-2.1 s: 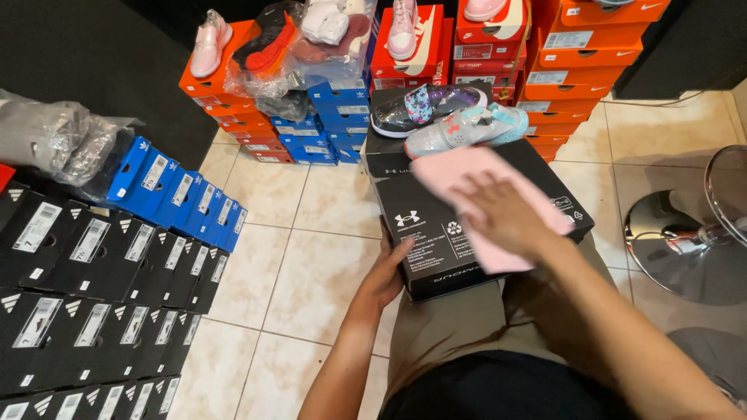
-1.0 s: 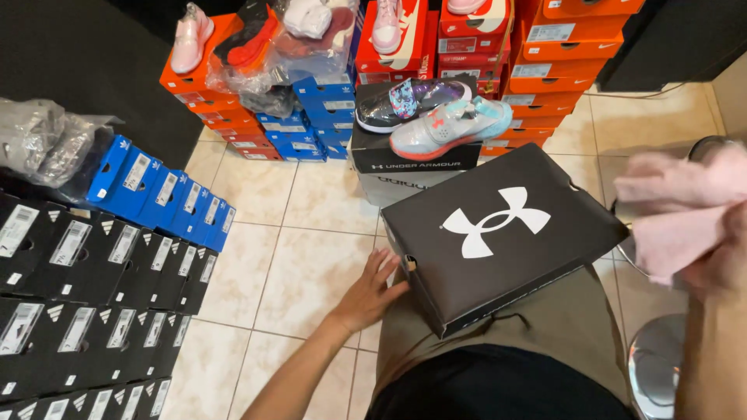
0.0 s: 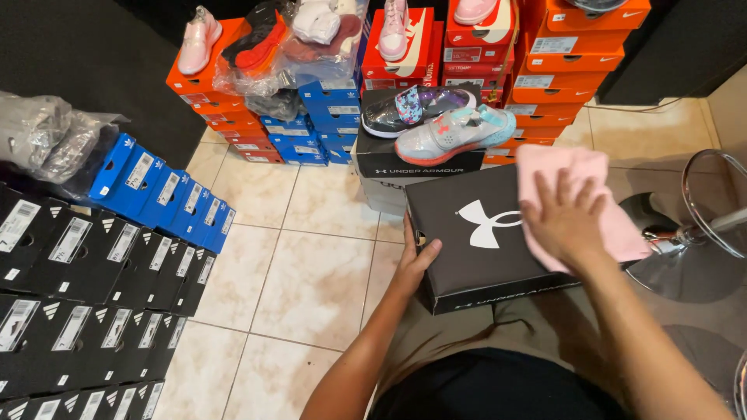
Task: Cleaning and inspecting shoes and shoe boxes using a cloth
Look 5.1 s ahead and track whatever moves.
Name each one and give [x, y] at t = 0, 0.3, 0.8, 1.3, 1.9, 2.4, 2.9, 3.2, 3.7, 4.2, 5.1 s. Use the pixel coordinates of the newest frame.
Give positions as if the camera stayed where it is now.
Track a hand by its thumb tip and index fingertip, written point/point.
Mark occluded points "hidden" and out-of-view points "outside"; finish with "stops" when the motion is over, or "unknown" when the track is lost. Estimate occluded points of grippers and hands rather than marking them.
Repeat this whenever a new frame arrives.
pink cloth: [574, 201] [468, 227] [624, 232] [648, 264] [701, 288] [702, 304] [630, 291] [624, 270] [627, 263] [644, 232] [511, 313]
black Under Armour shoe box: [514, 233] [527, 227] [513, 227] [524, 215] [599, 193] [582, 225] [512, 259] [510, 242] [509, 231] [503, 234] [501, 193]
grey, coral and aqua sneaker: [455, 134] [455, 134] [455, 134] [455, 134] [444, 141] [425, 124] [542, 203] [522, 192] [518, 193] [503, 192] [415, 148]
left hand: [440, 240]/[407, 211] [443, 242]/[410, 218] [437, 248]/[418, 225] [425, 219]/[415, 197] [392, 149]/[399, 161] [349, 168]/[360, 166] [448, 196]/[436, 190] [433, 189]/[422, 182] [423, 220]/[423, 207] [406, 227]/[404, 208] [397, 205]/[401, 190]
right hand: [523, 206]/[539, 177] [451, 250]/[432, 222] [607, 214]/[602, 219] [628, 231]/[640, 183] [700, 253]/[703, 224] [693, 269]/[699, 234] [618, 248]/[600, 256] [607, 231]/[604, 213] [617, 223]/[605, 227] [669, 249]/[644, 248] [577, 218]/[626, 150]

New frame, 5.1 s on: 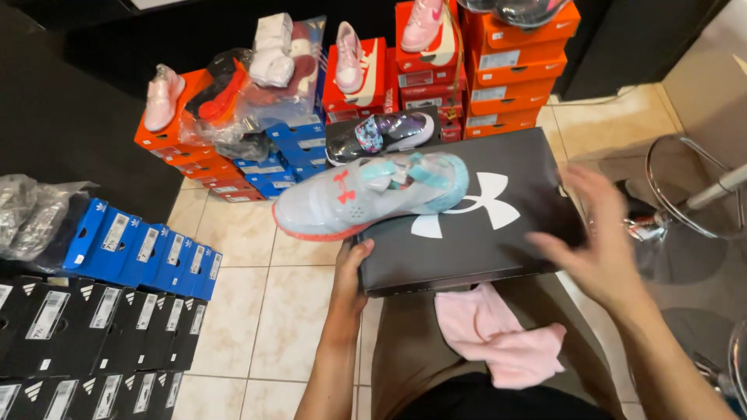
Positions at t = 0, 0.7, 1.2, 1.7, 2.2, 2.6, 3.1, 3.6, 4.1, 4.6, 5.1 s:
black Under Armour shoe box: [467, 222] [495, 234] [486, 224] [474, 208] [558, 219] [565, 195] [594, 198] [587, 200] [587, 205] [611, 195] [617, 184]
grey, coral and aqua sneaker: [371, 195] [448, 193] [466, 178] [457, 165] [558, 181] [574, 159] [606, 167] [597, 174] [597, 181] [612, 163] [622, 155]
black Under Armour shoe box: [383, 149] [383, 149] [383, 149] [383, 149] [383, 149] [383, 149] [383, 177] [369, 186] [373, 186] [386, 174] [386, 174]
black and purple patterned sneaker: [379, 135] [379, 135] [379, 135] [379, 135] [379, 135] [379, 135] [380, 153] [362, 163] [365, 162] [385, 150] [385, 150]
left hand: [367, 247]/[371, 229] [386, 235]/[388, 214] [377, 227]/[381, 203] [376, 221]/[373, 197] [458, 221]/[447, 196] [400, 194]/[387, 211] [357, 195]/[370, 219] [338, 204]/[348, 221] [344, 201]/[355, 217] [419, 221]/[408, 210] [524, 170]/[489, 185]
right hand: [535, 245]/[567, 177] [500, 223]/[491, 154] [530, 210]/[538, 120] [589, 221]/[557, 214] [647, 235]/[621, 225] [655, 216]/[635, 206] [689, 233]/[658, 218] [675, 216]/[659, 213] [673, 225]/[649, 221] [695, 224]/[672, 218] [712, 225]/[682, 230]

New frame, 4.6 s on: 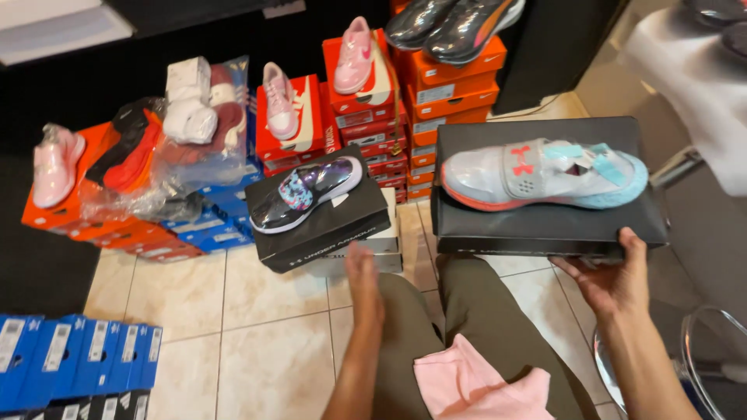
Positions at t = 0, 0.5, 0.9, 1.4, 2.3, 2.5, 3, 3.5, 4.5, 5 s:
black Under Armour shoe box: [546, 208] [555, 198] [552, 186] [566, 195] [572, 180] [572, 174] [598, 182] [619, 179] [615, 174] [615, 174]
grey, coral and aqua sneaker: [543, 175] [555, 169] [540, 190] [546, 201] [558, 183] [559, 177] [603, 179] [636, 169] [639, 161] [639, 161]
left hand: [367, 257]/[355, 245] [460, 198]/[431, 210] [456, 191]/[424, 203] [476, 177]/[456, 186] [548, 201]/[519, 181] [575, 202]/[536, 181] [605, 206]/[575, 185] [573, 246]/[564, 235] [502, 237]/[486, 221] [315, 269]/[291, 267]
right hand: [625, 232]/[604, 223] [639, 232]/[614, 235] [666, 250]/[626, 243] [617, 258]/[594, 258] [594, 247]/[579, 242] [589, 245]/[580, 238] [625, 251]/[617, 242] [648, 233]/[632, 230] [663, 233]/[643, 257] [500, 226]/[504, 220]

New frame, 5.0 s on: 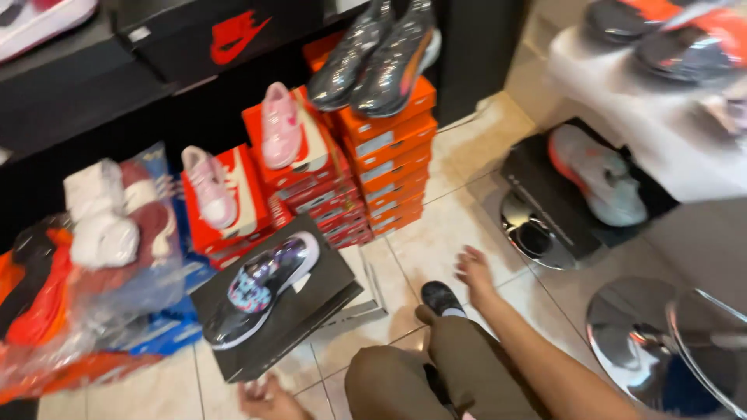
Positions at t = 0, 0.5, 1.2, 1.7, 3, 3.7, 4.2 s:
black Under Armour shoe box: [578, 192] [578, 192] [572, 191] [586, 206] [566, 197] [536, 177] [536, 177]
grey, coral and aqua sneaker: [596, 175] [596, 175] [597, 176] [617, 193] [595, 179] [552, 155] [552, 155]
black Under Armour shoe box: [278, 303] [278, 303] [278, 303] [278, 303] [278, 303] [278, 303] [228, 291]
black and purple patterned sneaker: [260, 288] [260, 288] [260, 288] [260, 288] [260, 288] [260, 288] [202, 284]
left hand: [272, 374]/[243, 382] [270, 331]/[234, 343] [544, 246]/[530, 218] [593, 252]/[581, 226] [559, 259]/[553, 232] [178, 375]/[181, 378] [187, 350]/[205, 346]
right hand: [467, 257]/[469, 247] [460, 241]/[466, 230] [626, 240]/[618, 245] [638, 253]/[624, 256] [638, 232]/[617, 251] [343, 243]/[345, 233] [301, 263]/[311, 255]

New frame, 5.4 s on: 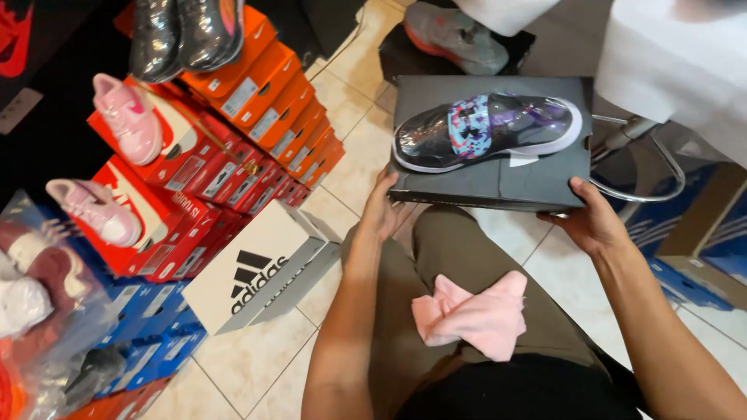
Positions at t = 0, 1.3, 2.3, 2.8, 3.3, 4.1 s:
pink cloth: [472, 315] [472, 315] [472, 315] [472, 315] [472, 315] [476, 299]
black Under Armour shoe box: [493, 146] [609, 187] [605, 177] [605, 175] [605, 172] [623, 163]
black and purple patterned sneaker: [486, 131] [626, 152] [621, 140] [623, 139] [632, 141] [649, 134]
left hand: [393, 177]/[398, 161] [554, 147]/[545, 133] [579, 147]/[565, 126] [513, 186]/[514, 164] [421, 243]/[420, 224] [477, 350]/[470, 291]
right hand: [578, 182]/[560, 173] [674, 219]/[659, 213] [685, 193]/[660, 196] [689, 186]/[666, 184] [687, 195]/[659, 190] [555, 240]/[547, 244]

